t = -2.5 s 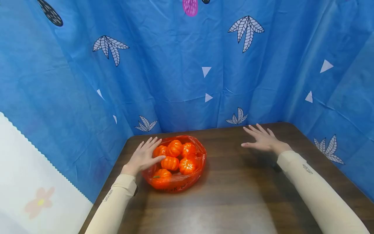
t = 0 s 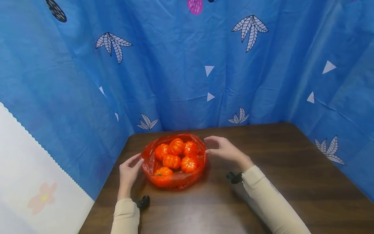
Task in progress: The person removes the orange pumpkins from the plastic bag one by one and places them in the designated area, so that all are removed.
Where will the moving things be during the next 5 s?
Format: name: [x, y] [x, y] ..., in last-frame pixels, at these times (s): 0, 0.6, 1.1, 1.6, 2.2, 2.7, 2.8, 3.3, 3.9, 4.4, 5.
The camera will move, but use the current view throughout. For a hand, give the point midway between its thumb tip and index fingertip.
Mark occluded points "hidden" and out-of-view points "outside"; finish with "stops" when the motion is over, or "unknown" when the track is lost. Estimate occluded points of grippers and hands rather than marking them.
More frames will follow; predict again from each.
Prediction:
right hand: [204, 147] [191, 153] [187, 159] [190, 159] [189, 162] [190, 164] [190, 165] [191, 166] [193, 165] [193, 163] [195, 156]

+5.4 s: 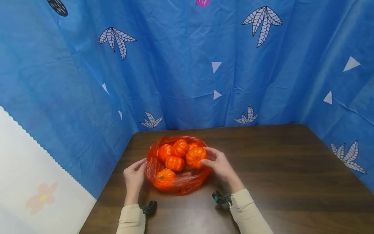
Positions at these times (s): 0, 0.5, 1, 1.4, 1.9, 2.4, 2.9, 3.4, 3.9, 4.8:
small orange pumpkin: [196, 157] [197, 156] [204, 152] [205, 150] [209, 148] [211, 145] [214, 144] [221, 142] [224, 142] [226, 145]
right hand: [201, 155] [202, 154] [207, 153] [208, 152] [212, 151] [214, 148] [218, 146] [226, 143] [229, 143] [231, 147]

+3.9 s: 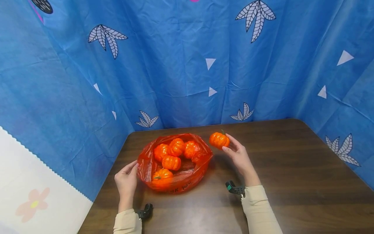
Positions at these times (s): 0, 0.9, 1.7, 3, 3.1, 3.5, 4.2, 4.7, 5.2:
small orange pumpkin: [220, 140] [222, 142] [227, 146] [229, 150] stops
right hand: [225, 141] [227, 145] [232, 148] [234, 152] [234, 152] [235, 152] [215, 147] [194, 153] [177, 164]

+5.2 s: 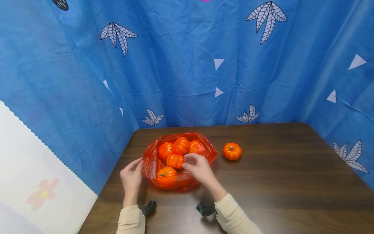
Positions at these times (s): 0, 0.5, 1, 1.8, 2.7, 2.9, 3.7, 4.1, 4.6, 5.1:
small orange pumpkin: [167, 175] [167, 175] [166, 176] [166, 177] [166, 177] [166, 177] [167, 175] [167, 173] [167, 170] [168, 168]
right hand: [182, 162] [176, 170] [172, 174] [171, 176] [171, 176] [171, 176] [171, 174] [172, 171] [173, 167] [174, 165]

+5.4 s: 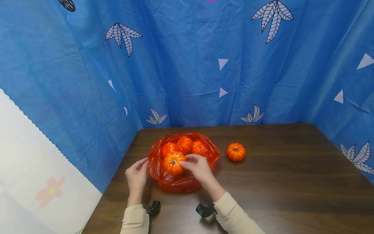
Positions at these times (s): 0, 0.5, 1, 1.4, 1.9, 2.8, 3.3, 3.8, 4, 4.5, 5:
small orange pumpkin: [175, 163] [179, 160] [183, 158] [189, 153] [193, 150] [203, 145] [209, 143] [222, 140] [226, 140] [235, 139] [240, 139]
right hand: [181, 160] [185, 157] [189, 153] [196, 150] [200, 147] [212, 143] [218, 141] [232, 139] [236, 138] [246, 138] [252, 138]

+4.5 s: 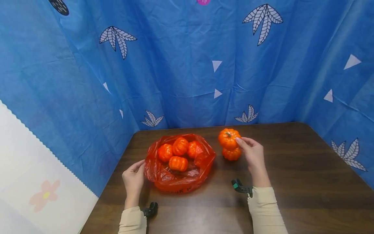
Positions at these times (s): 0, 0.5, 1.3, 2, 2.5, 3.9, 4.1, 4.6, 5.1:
small orange pumpkin: [230, 139] [235, 139] [244, 141] [249, 144] [252, 146] [252, 150] stops
right hand: [240, 138] [246, 137] [255, 140] [260, 144] [263, 146] [262, 151] stops

